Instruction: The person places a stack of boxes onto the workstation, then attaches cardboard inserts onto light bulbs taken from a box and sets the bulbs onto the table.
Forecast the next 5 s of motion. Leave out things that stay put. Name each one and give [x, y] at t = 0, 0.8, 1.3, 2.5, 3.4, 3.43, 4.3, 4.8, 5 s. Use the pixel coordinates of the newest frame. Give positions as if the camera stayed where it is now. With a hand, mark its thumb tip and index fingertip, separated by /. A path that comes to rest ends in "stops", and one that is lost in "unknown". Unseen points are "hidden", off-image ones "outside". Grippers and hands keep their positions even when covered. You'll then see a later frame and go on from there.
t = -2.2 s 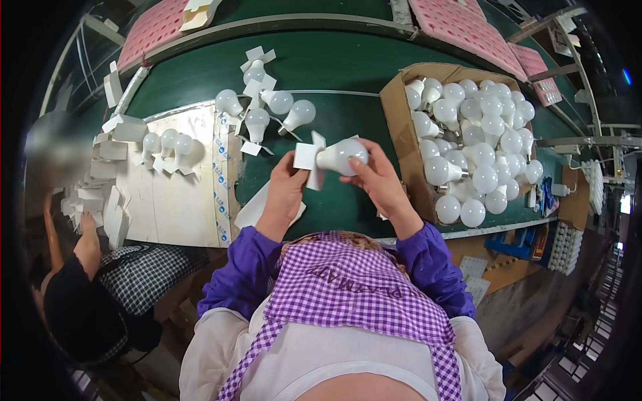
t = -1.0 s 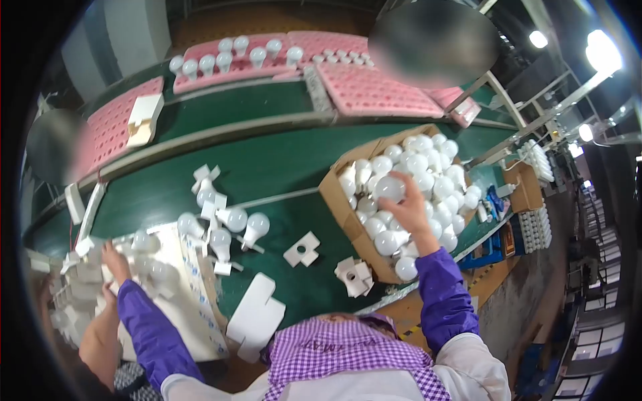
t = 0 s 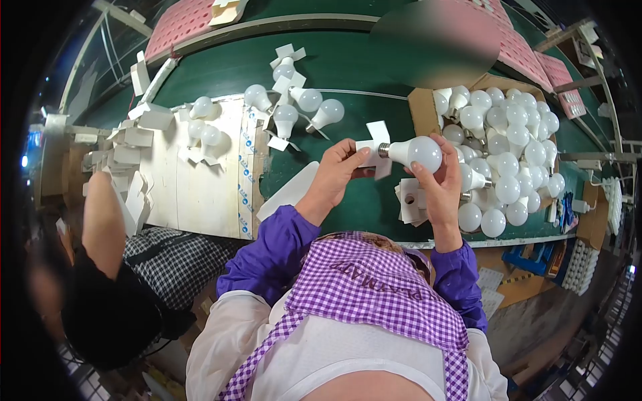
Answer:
white light bulb: [416, 154] [234, 97] [228, 96] stops
white light bulb: hidden hidden [468, 114] [506, 232] [446, 214] [446, 212] [395, 171] [249, 133] [230, 140]
white cardboard insert: [375, 151] [235, 120] [220, 116] stops
white cardboard insert: hidden hidden hidden [407, 185] [389, 172] [389, 172] [356, 173] [227, 148] [210, 151]
left hand: [367, 150]/[368, 151] [218, 114]/[220, 113] [265, 110]/[258, 106] [399, 209]/[421, 183] [394, 181]/[384, 177] [392, 178]/[383, 175] [332, 159]/[355, 162] [232, 154]/[227, 143] [214, 159]/[209, 150]
right hand: [414, 165]/[432, 137] [349, 173]/[351, 146] [465, 124]/[465, 101] [513, 243]/[535, 217] [451, 222]/[467, 198] [451, 220]/[466, 196] [392, 181]/[416, 155] [326, 164]/[332, 133] [415, 122]/[422, 108]

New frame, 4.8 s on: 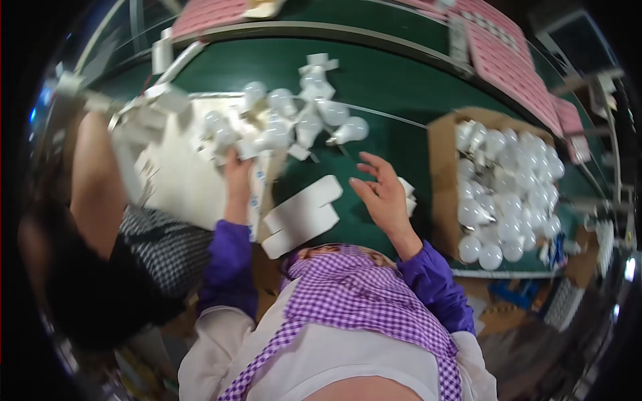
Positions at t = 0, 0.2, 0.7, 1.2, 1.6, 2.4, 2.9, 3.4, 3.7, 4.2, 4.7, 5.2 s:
white light bulb: [273, 137] [249, 139] stops
white light bulb: hidden hidden hidden [480, 178] [435, 196] [342, 145] [217, 93] stops
white light bulb: hidden hidden hidden hidden hidden hidden hidden hidden hidden [466, 151] [438, 171] [348, 137]
white cardboard insert: [248, 148] [227, 147] stops
white cardboard insert: hidden [398, 198] [398, 198] [401, 194] [395, 194] [307, 150] [199, 103] stops
white cardboard insert: hidden hidden hidden hidden hidden hidden [399, 197] [399, 197] [405, 193] [406, 190] [403, 179] [316, 147]
left hand: [251, 154]/[248, 142] [230, 155]/[226, 145] [390, 203]/[373, 197] [406, 205]/[396, 200] [389, 189]/[386, 194] [304, 155]/[302, 139] [202, 105]/[199, 101] [394, 177]/[376, 178] [419, 208]/[400, 200] [404, 191]/[398, 193] [394, 170]/[393, 178] [316, 154]/[315, 135]
right hand: [353, 184]/[363, 155] [440, 158]/[447, 145] [465, 149]/[459, 125] [475, 192]/[498, 167] [434, 206]/[455, 187] [327, 152]/[346, 131] [449, 149]/[452, 139] [469, 131]/[481, 118] [480, 134]/[486, 123] [465, 159]/[469, 137] [431, 180]/[455, 156] [450, 147]/[461, 131]

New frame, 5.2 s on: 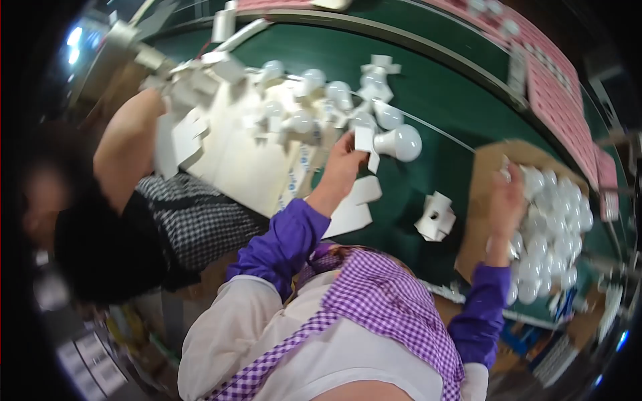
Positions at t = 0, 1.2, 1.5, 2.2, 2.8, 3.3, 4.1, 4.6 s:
white light bulb: [399, 143] [269, 88] stops
white light bulb: hidden hidden [519, 182] [463, 206] [424, 121] [301, 54] [318, 53] [318, 53]
white light bulb: hidden hidden hidden hidden hidden [532, 169] [540, 212] [484, 216]
white cardboard insert: [367, 145] [256, 98] stops
white cardboard insert: [435, 216] [446, 213] [443, 210] [439, 204] [391, 113] [280, 57] [298, 61] [298, 61]
white cardboard insert: hidden hidden hidden hidden hidden [435, 218] [440, 215] [449, 207]
left hand: [366, 153]/[368, 134] [456, 223]/[441, 215] [451, 220]/[439, 213] [432, 188]/[435, 197] [392, 117]/[389, 101] [283, 54]/[281, 51] [456, 232]/[446, 219] [449, 201]/[446, 205]
right hand: [497, 176]/[509, 162] [504, 172]/[516, 159] [521, 182]/[532, 174] [461, 212]/[489, 202] [417, 123]/[447, 114] [530, 173]/[543, 165] [533, 211]/[551, 201] [478, 218]/[498, 210]

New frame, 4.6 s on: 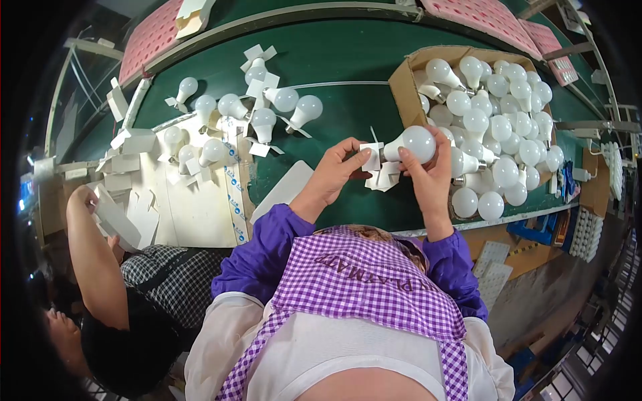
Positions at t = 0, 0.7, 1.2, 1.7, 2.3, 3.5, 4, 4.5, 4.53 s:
white light bulb: [411, 145] [292, 69] [177, 90] stops
white light bulb: hidden hidden [442, 74] [456, 71] [417, 144] [220, 79] stops
white light bulb: hidden hidden hidden hidden hidden hidden [423, 80] [446, 80] [449, 82]
white cardboard insert: [373, 154] [261, 87] [173, 108] stops
white cardboard insert: hidden [376, 164] [376, 164] [378, 157] [366, 157] [202, 86] [205, 91] stops
left hand: [366, 149]/[367, 154] [269, 93]/[263, 82] [182, 101]/[182, 93] [402, 163]/[383, 163] [359, 160]/[362, 160] [195, 92]/[198, 82] [399, 157]/[378, 162] [400, 162]/[378, 161] [398, 164]/[378, 161]
right hand: [404, 151]/[426, 131] [367, 98]/[379, 74] [438, 86]/[447, 63] [443, 73]/[462, 53] [423, 141]/[430, 127] [430, 91]/[431, 71] [419, 89]/[426, 67] [442, 85]/[457, 66] [444, 88]/[459, 69]

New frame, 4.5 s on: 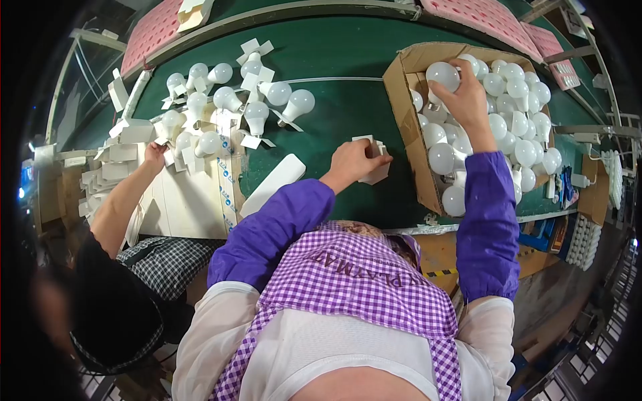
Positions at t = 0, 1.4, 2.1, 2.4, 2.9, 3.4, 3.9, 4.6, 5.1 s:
white light bulb: [442, 78] [365, 139] [171, 130] [163, 130] stops
white light bulb: hidden hidden [465, 66] [478, 59] [447, 114] [395, 150] [337, 140] [181, 117] [181, 114]
white cardboard insert: [371, 154] [331, 137] [153, 141] stops
white cardboard insert: hidden hidden [371, 162] [371, 162] [373, 155] [355, 157] [304, 148] [170, 130] [168, 129]
left hand: [388, 159]/[368, 156] [335, 141]/[336, 133] [157, 140]/[155, 137] [142, 127]/[133, 129] [388, 160]/[371, 158] [343, 153]/[347, 157] [301, 156]/[298, 139] [171, 135]/[167, 130] [349, 144]/[336, 151]
right hand: [435, 82]/[451, 64] [359, 141]/[377, 125] [455, 65]/[465, 49] [460, 51]/[476, 35] [439, 113]/[457, 92] [392, 154]/[406, 131] [347, 150]/[352, 119] [444, 106]/[438, 85] [445, 91]/[455, 70]

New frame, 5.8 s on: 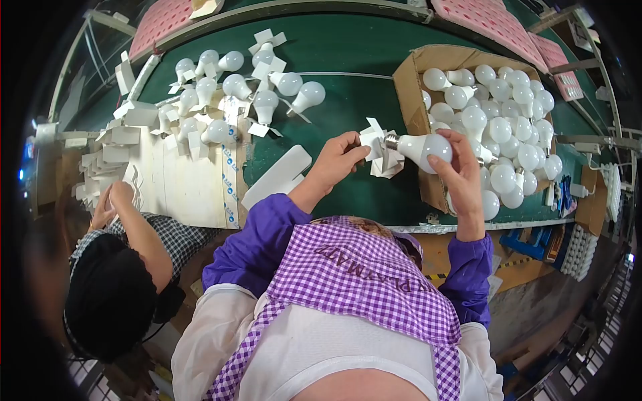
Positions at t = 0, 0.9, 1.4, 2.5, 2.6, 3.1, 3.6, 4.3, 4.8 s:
white light bulb: [425, 151] [317, 139] [203, 172] [196, 144] stops
white light bulb: hidden hidden hidden [478, 140] [464, 147] [381, 157] [266, 139] [240, 148] [221, 155]
white light bulb: hidden hidden hidden hidden hidden hidden hidden [488, 90] [478, 144]
white cardboard insert: [374, 141] [279, 143] [179, 188] [181, 159] stops
white cardboard insert: hidden [384, 151] [384, 151] [374, 137] [382, 143] [360, 159] [244, 154] [197, 168] [197, 168]
left hand: [367, 150]/[369, 152] [280, 148]/[280, 137] [184, 192]/[182, 184] [391, 145]/[384, 141] [379, 150]/[377, 140] [346, 149]/[357, 150] [248, 162]/[243, 146] [239, 133]/[234, 132] [404, 154]/[390, 151]
right hand: [432, 159]/[439, 134] [430, 97]/[436, 77] [459, 100]/[448, 91] [476, 156]/[492, 125] [463, 162]/[478, 130] [400, 164]/[407, 136] [364, 142]/[373, 116] [478, 92]/[489, 78] [470, 144]/[487, 122]

